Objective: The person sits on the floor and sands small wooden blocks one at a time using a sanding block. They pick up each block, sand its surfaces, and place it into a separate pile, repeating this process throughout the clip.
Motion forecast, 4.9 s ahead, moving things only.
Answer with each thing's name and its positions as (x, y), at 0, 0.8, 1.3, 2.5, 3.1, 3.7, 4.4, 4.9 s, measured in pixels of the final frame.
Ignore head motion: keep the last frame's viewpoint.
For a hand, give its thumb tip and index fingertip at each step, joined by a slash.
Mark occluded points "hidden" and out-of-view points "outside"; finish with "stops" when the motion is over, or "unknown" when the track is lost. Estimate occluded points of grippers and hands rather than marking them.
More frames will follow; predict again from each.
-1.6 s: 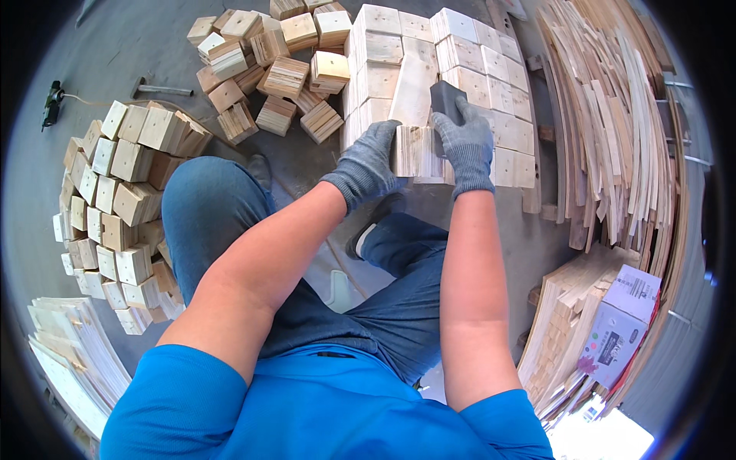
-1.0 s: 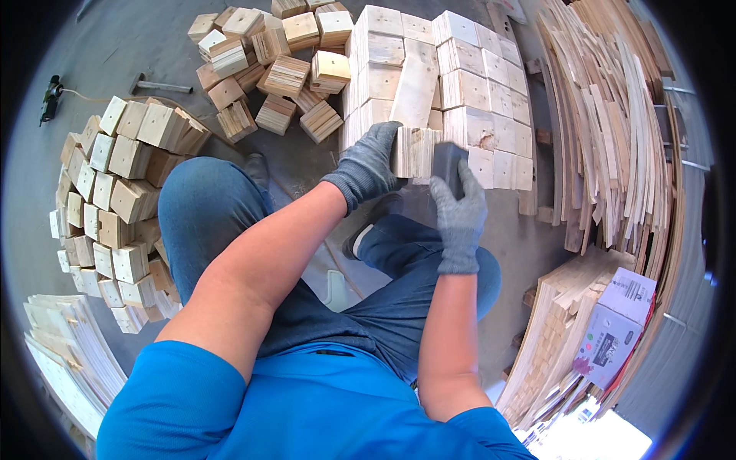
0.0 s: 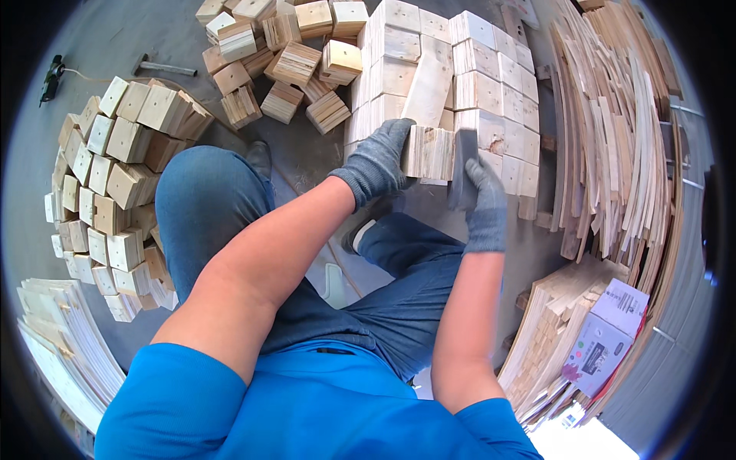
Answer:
dark gray sanding block: (465, 168) (455, 204) (460, 116) (447, 119) (481, 221) (533, 228) stops
pale layered wooden block: (429, 153) (430, 153) (431, 153) (429, 153) (435, 152) (351, 24) (199, 176) (217, 175)
left hand: (418, 172)/(412, 125) (418, 171)/(415, 122) (422, 172)/(414, 125) (420, 173)/(413, 124) (422, 170)/(416, 126) (392, 72)/outside (198, 179)/(198, 177) (225, 192)/(202, 170)
right hand: (469, 162)/(466, 153) (450, 201)/(474, 186) (445, 126)/(471, 107) (431, 136)/(458, 109) (467, 230)/(496, 208) (552, 247)/(537, 218) (552, 238)/(531, 208) (552, 243)/(536, 217)

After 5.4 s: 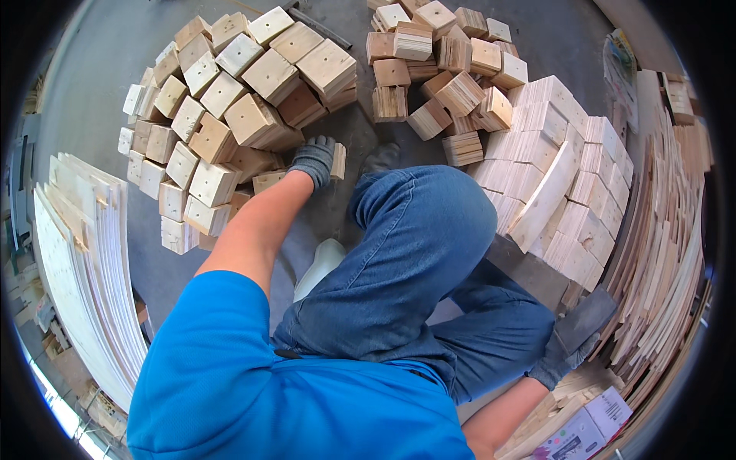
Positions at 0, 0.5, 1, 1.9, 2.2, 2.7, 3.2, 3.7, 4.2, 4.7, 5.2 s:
dark gray sanding block: (584, 320) (587, 312) (586, 309) (580, 298) (581, 298) (580, 301) (580, 298) (577, 300) (572, 301) (571, 297) (571, 295)
pale layered wooden block: (332, 161) (320, 159) (308, 156) (303, 153) (300, 153) (299, 153) (296, 152) (296, 152) hidden hidden hidden
brown-striped layered wooden block: (390, 103) (390, 103) (390, 103) (390, 103) (390, 103) (390, 103) (390, 103) (390, 103) (393, 101) (389, 125) (488, 90)
left hand: (325, 169)/(328, 144) (327, 165)/(335, 145) (340, 168)/(340, 157) (327, 171)/(329, 165) (328, 169)/(326, 162) (324, 169)/(324, 162) (330, 173)/(331, 164) (392, 120)/(371, 98) (400, 113)/(364, 88) (389, 118)/(374, 119) (477, 87)/(466, 59)
right hand: (596, 338)/(587, 312) (598, 328)/(589, 305) (596, 326)/(587, 304) (592, 311)/(582, 293) (591, 312)/(580, 294) (589, 316)/(579, 298) (591, 315)/(578, 293) (590, 318)/(577, 292) (586, 319)/(575, 296) (581, 316)/(578, 291) (582, 304)/(582, 281)

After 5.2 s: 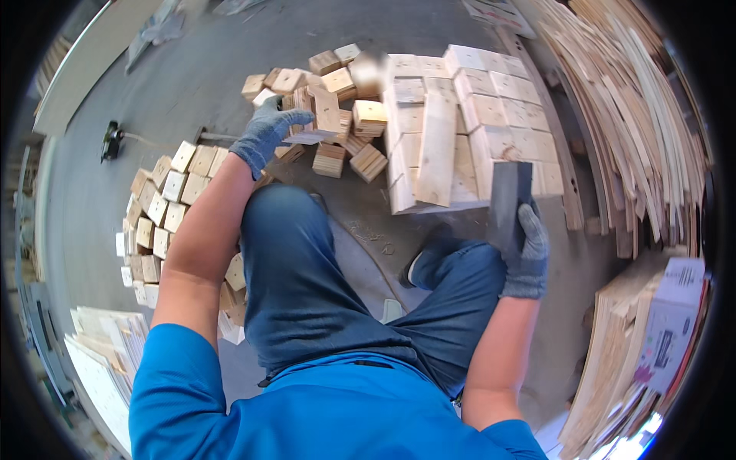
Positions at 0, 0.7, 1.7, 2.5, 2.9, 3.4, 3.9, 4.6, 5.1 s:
brown-striped layered wooden block: (311, 114) (426, 143) (428, 143) (435, 144) (402, 152) (415, 142) (413, 149) (403, 161) (437, 145)
left hand: (309, 117)/(300, 103) (442, 166)/(405, 119) (441, 161)/(402, 116) (432, 170)/(414, 118) (402, 160)/(389, 111) (414, 162)/(395, 113) (415, 169)/(394, 121) (396, 186)/(383, 134) (436, 171)/(409, 121)
right hand: (524, 207)/(516, 189) (525, 215)/(518, 195) (523, 218)/(519, 197) (515, 214)/(513, 193) (517, 213)/(513, 194) (513, 214)/(512, 194) (507, 214)/(508, 194) stops

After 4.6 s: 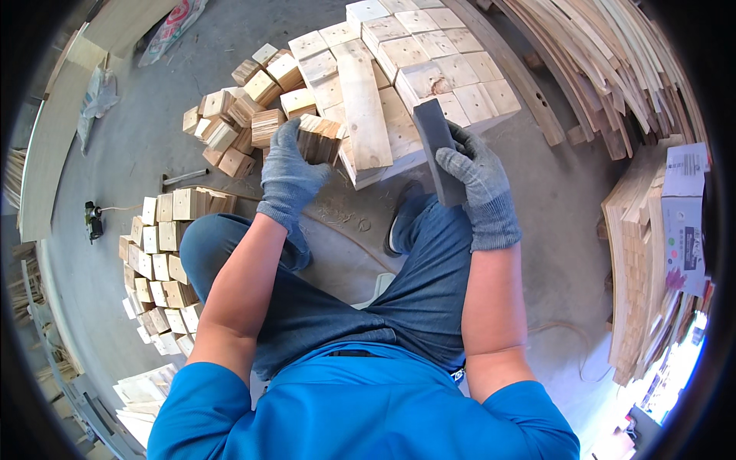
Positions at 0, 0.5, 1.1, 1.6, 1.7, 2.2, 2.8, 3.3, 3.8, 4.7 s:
dark gray sanding block: (439, 152) (440, 154) (440, 156) (432, 164) (429, 164) (431, 157) (376, 90) (379, 153) (388, 97) (395, 110)
brown-striped layered wooden block: (319, 139) (348, 109) (375, 122) stops
left hand: (327, 164)/(295, 120) (363, 133)/(317, 96) (368, 161)/(342, 123) (384, 158)/(348, 103) (384, 156)/(351, 102) (382, 155)/(350, 108) (385, 153)/(353, 108) (378, 147)/(353, 109) (384, 150)/(353, 109) (382, 153)/(352, 109)
right hand: (438, 154)/(441, 128) (440, 156)/(442, 131) (440, 159)/(444, 133) (423, 171)/(441, 138) (422, 171)/(440, 137) (419, 167)/(440, 132) (369, 108)/(380, 76) (373, 177)/(381, 137) (379, 116)/(390, 83) (387, 130)/(398, 96)

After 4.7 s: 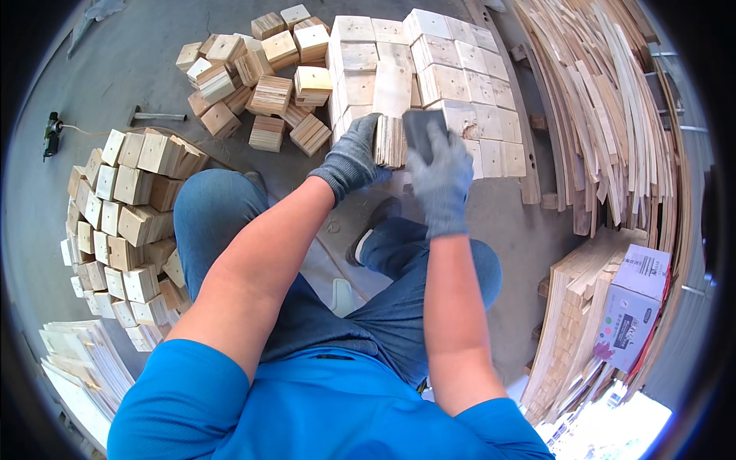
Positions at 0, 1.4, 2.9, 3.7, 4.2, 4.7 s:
dark gray sanding block: (427, 139) (398, 207) (453, 192) (385, 207) (393, 206) (408, 222)
brown-striped layered wooden block: (397, 141) (399, 139) (395, 128) (314, 163) (320, 166) (323, 163)
left hand: (391, 170)/(378, 116) (387, 169)/(372, 108) (388, 152)/(369, 92) (315, 180)/(295, 133) (324, 178)/(303, 134) (317, 166)/(308, 134)
right hand: (411, 155)/(435, 126) (383, 215)/(418, 191) (427, 202)/(470, 180) (358, 235)/(401, 194) (365, 232)/(412, 193) (385, 234)/(425, 199)

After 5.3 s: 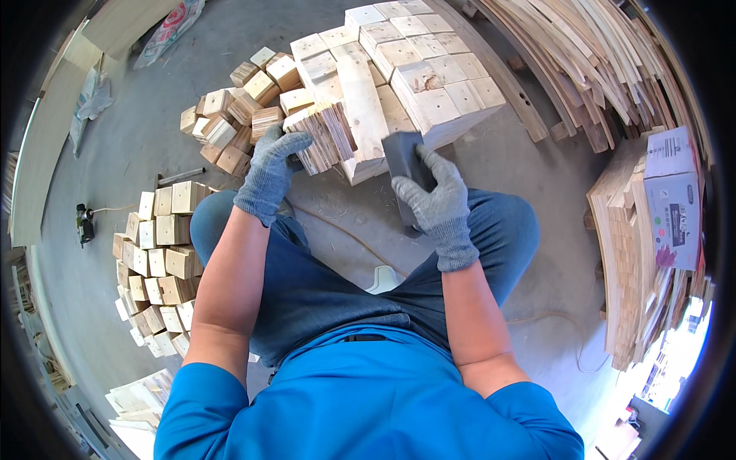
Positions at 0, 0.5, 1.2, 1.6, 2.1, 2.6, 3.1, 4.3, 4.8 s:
dark gray sanding block: (408, 172) (377, 192) (366, 138) (390, 145) (381, 178) (371, 121) (380, 182) (383, 145) (376, 138)
brown-striped layered wooden block: (321, 137) (314, 127) (323, 135) (323, 133) (326, 137) (327, 137) (323, 130) (338, 123) (332, 115)
left hand: (305, 136)/(307, 118) (300, 126)/(301, 118) (325, 122)/(314, 131) (322, 121)/(300, 135) (335, 127)/(304, 133) (345, 126)/(311, 131) (334, 119)/(303, 127) (325, 120)/(331, 107) (320, 115)/(335, 111)
right hand: (393, 183)/(420, 151) (374, 216)/(379, 178) (363, 169)/(363, 129) (378, 173)/(387, 134) (378, 198)/(379, 161) (364, 147)/(368, 111) (371, 203)/(380, 169) (366, 155)/(394, 123) (365, 156)/(388, 115)

